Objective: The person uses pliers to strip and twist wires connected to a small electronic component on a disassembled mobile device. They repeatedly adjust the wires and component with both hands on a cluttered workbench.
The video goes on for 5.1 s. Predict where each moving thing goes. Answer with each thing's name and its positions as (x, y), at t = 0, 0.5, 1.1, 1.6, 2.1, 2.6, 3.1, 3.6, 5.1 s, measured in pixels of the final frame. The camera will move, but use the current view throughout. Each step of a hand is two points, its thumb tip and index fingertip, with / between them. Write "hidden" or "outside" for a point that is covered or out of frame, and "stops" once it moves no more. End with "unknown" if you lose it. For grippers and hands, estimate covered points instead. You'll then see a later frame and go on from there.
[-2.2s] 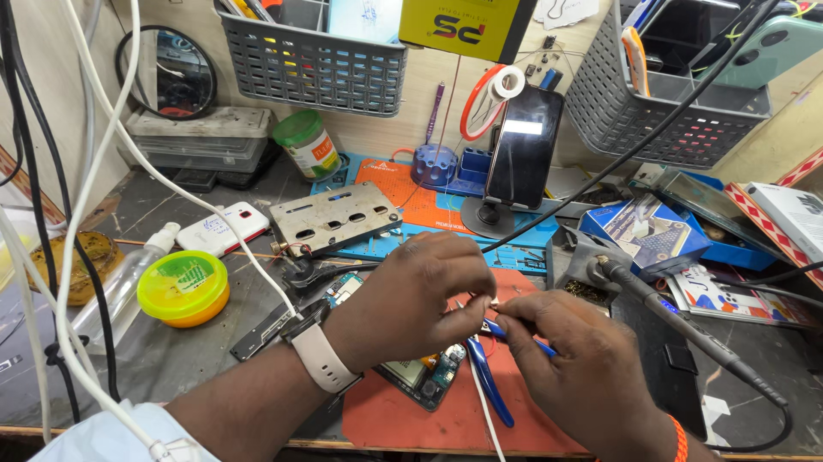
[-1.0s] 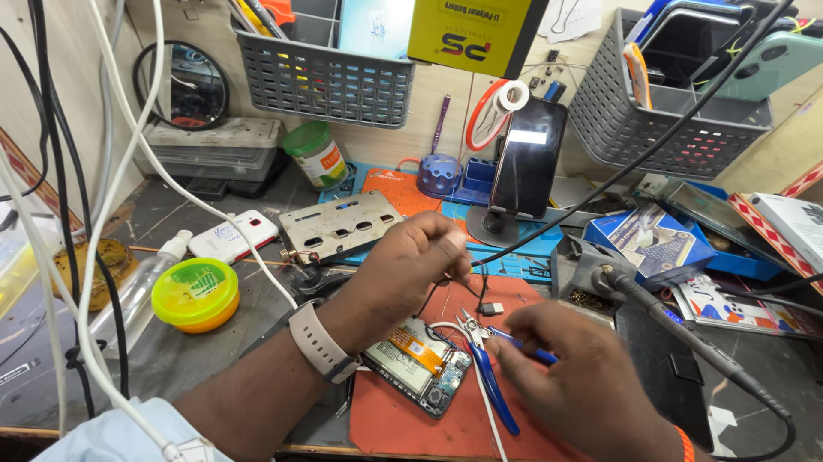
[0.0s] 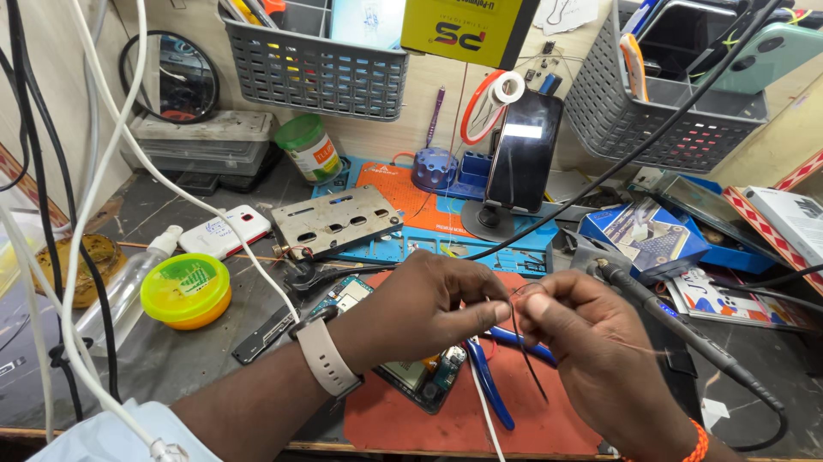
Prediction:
thin red and black wires: (514, 308) (516, 308) (513, 324) (502, 312) (504, 308) (499, 298) (512, 302) (513, 302) (511, 310)
left hand: (502, 315)/(499, 314) (499, 325)/(500, 315) (506, 343)/(495, 331) (493, 326)/(485, 317) (502, 314)/(500, 291) (491, 291)/(479, 296) (499, 325)/(497, 322) (493, 313)/(490, 313) (502, 326)/(503, 314)
right hand: (544, 304)/(533, 303) (523, 319)/(531, 276) (514, 328)/(522, 280) (515, 320)/(527, 281) (526, 314)/(520, 285) (533, 306)/(532, 282) (525, 313)/(531, 287) (539, 311)/(543, 272) (525, 318)/(538, 278)

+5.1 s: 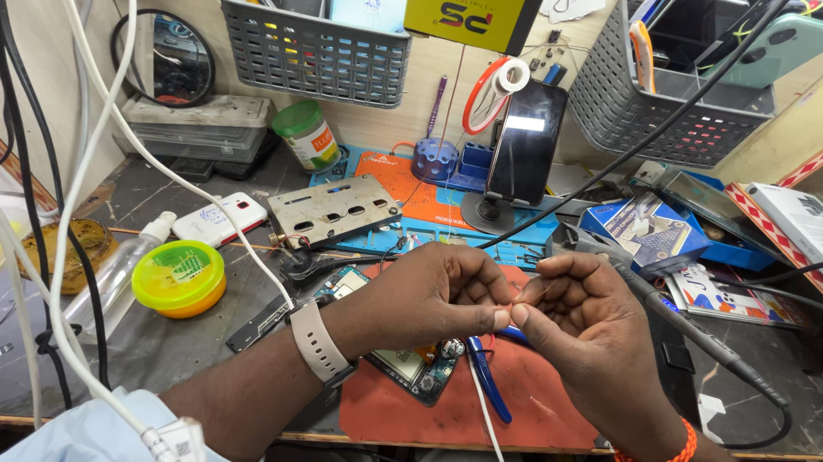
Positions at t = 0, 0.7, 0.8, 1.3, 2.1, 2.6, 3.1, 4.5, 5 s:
thin red and black wires: (512, 305) (504, 328) (507, 330) (511, 328) (491, 314) (480, 291) (503, 309) (488, 309) (482, 290)
left hand: (502, 321)/(503, 309) (494, 326)/(488, 327) (498, 332)/(489, 332) (504, 338)/(489, 330) (483, 309)/(475, 304) (482, 284)/(473, 285) (493, 316)/(496, 311) (482, 299)/(471, 297) (485, 288)/(477, 288)
right hand: (525, 314)/(539, 273) (510, 338)/(525, 282) (512, 340)/(526, 282) (510, 334)/(532, 290) (539, 325)/(558, 293) (517, 319)/(537, 275) (505, 320)/(525, 294) (539, 326)/(545, 285) (505, 320)/(531, 271)

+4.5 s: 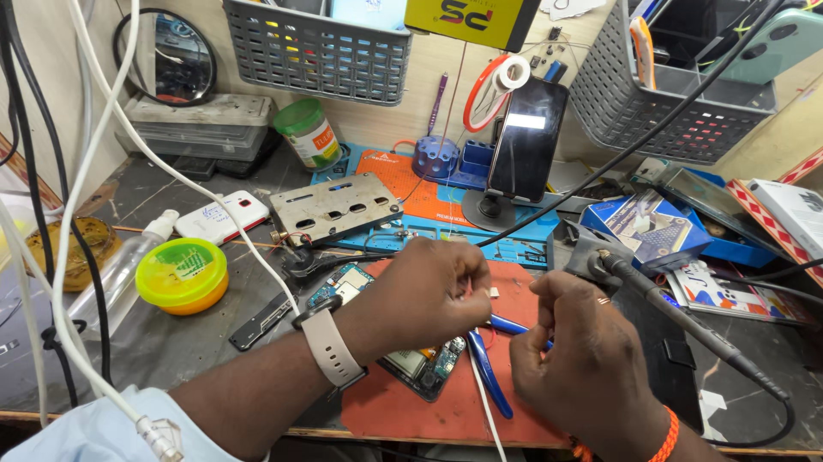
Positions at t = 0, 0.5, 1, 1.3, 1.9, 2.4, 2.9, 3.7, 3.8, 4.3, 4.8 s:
thin red and black wires: (489, 305) (482, 287) (501, 305) (503, 315) (502, 316) (503, 316) (472, 282) (500, 305) (499, 305) (504, 319) (454, 257)
left hand: (482, 296)/(471, 294) (485, 285)/(477, 285) (485, 309)/(487, 309) (491, 321)/(487, 319) (495, 319)/(481, 315) (489, 325)/(481, 317) (463, 273)/(460, 271) (498, 311)/(487, 304) (499, 313)/(489, 305) (495, 329)/(489, 320) (445, 256)/(441, 255)
right hand: (540, 322)/(545, 282) (505, 316)/(531, 267) (511, 316)/(522, 287) (517, 325)/(525, 291) (521, 332)/(526, 306) (524, 334)/(526, 314) (544, 324)/(538, 303) (506, 319)/(515, 298) (505, 321)/(515, 299) (514, 330)/(518, 308) (530, 319)/(545, 285)

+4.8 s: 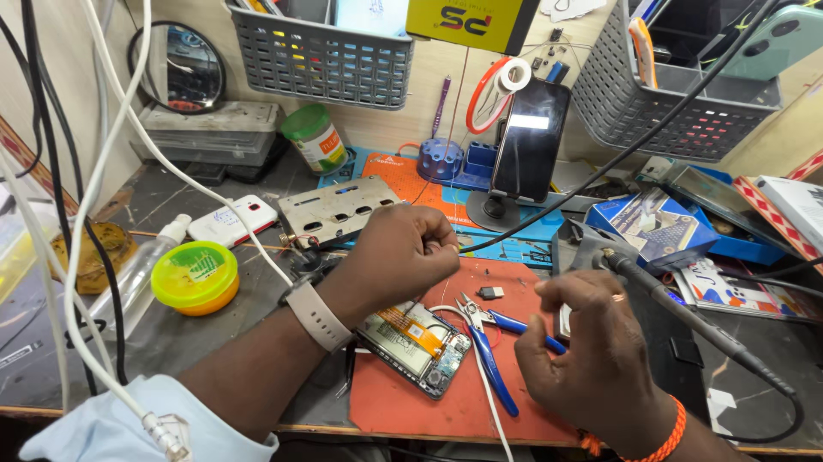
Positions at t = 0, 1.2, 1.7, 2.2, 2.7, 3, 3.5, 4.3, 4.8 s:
thin red and black wires: (459, 257) (509, 316) (471, 274) (473, 265) (499, 298) (505, 301) (506, 307) (473, 266) (499, 301)
left hand: (450, 256)/(446, 255) (500, 318)/(492, 315) (463, 270)/(453, 273) (466, 265)/(462, 262) (501, 308)/(493, 308) (498, 308)/(495, 307) (494, 314)/(491, 314) (465, 269)/(463, 269) (493, 303)/(486, 303)
right hand: (535, 318)/(548, 283) (525, 325)/(529, 301) (554, 312)/(550, 281) (516, 314)/(537, 280) (502, 323)/(505, 287) (514, 320)/(516, 288) (520, 326)/(523, 301) (508, 321)/(541, 269) (505, 318)/(515, 297)

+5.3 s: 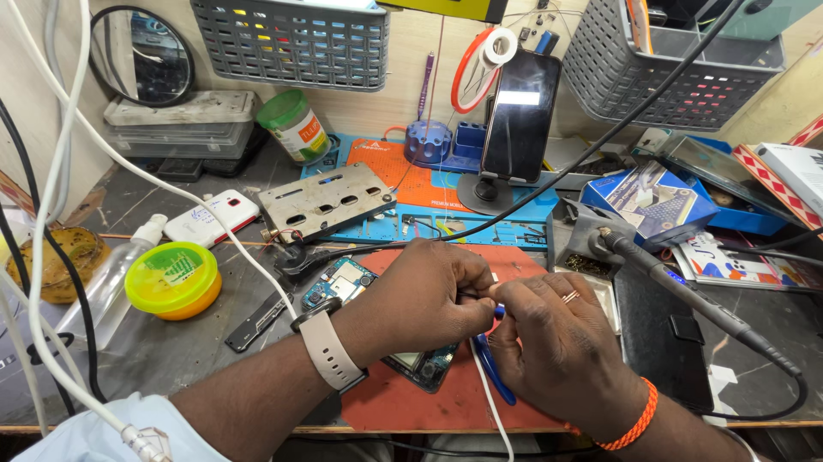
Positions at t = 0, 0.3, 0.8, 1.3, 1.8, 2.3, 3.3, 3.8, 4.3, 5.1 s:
thin red and black wires: (494, 298) (496, 300) (462, 264) (450, 253) (414, 226) (471, 260) (495, 300) (496, 300) (492, 300) (462, 262)
left hand: (485, 310)/(479, 307) (489, 308)/(479, 307) (456, 270)/(450, 271) (439, 253)/(435, 252) (404, 215)/(398, 216) (468, 265)/(465, 259) (484, 314)/(474, 301) (488, 317)/(473, 310) (481, 316)/(475, 314) (455, 268)/(448, 269)
right hand: (503, 313)/(502, 290) (510, 316)/(504, 293) (525, 311)/(522, 285) (535, 305)/(522, 276) (541, 305)/(530, 273) (501, 305)/(542, 242) (504, 312)/(502, 273) (501, 313)/(498, 274) (499, 315)/(501, 286) (506, 305)/(530, 256)

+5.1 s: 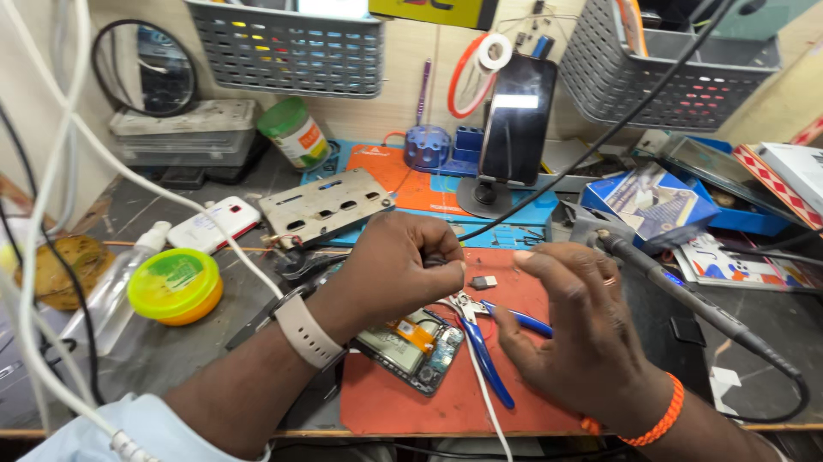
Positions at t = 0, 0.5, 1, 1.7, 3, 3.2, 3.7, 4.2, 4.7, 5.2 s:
thin red and black wires: (463, 267) (492, 303) (490, 317) (456, 260) (468, 269) (464, 269) (465, 263) (473, 259) (445, 246) (432, 242)
left hand: (456, 273)/(450, 274) (482, 313)/(470, 310) (498, 324)/(483, 326) (447, 265)/(442, 264) (465, 281)/(460, 272) (465, 278)/(459, 269) (451, 269)/(446, 264) (472, 261)/(468, 269) (442, 237)/(447, 236) (432, 219)/(440, 221)
right hand: (507, 310)/(530, 261) (500, 315)/(502, 292) (511, 336)/(505, 308) (544, 313)/(543, 285) (505, 303)/(517, 258) (507, 305)/(531, 253) (519, 294)/(528, 285) (510, 299)/(519, 291) (520, 281)/(527, 276) (481, 385)/(516, 295)

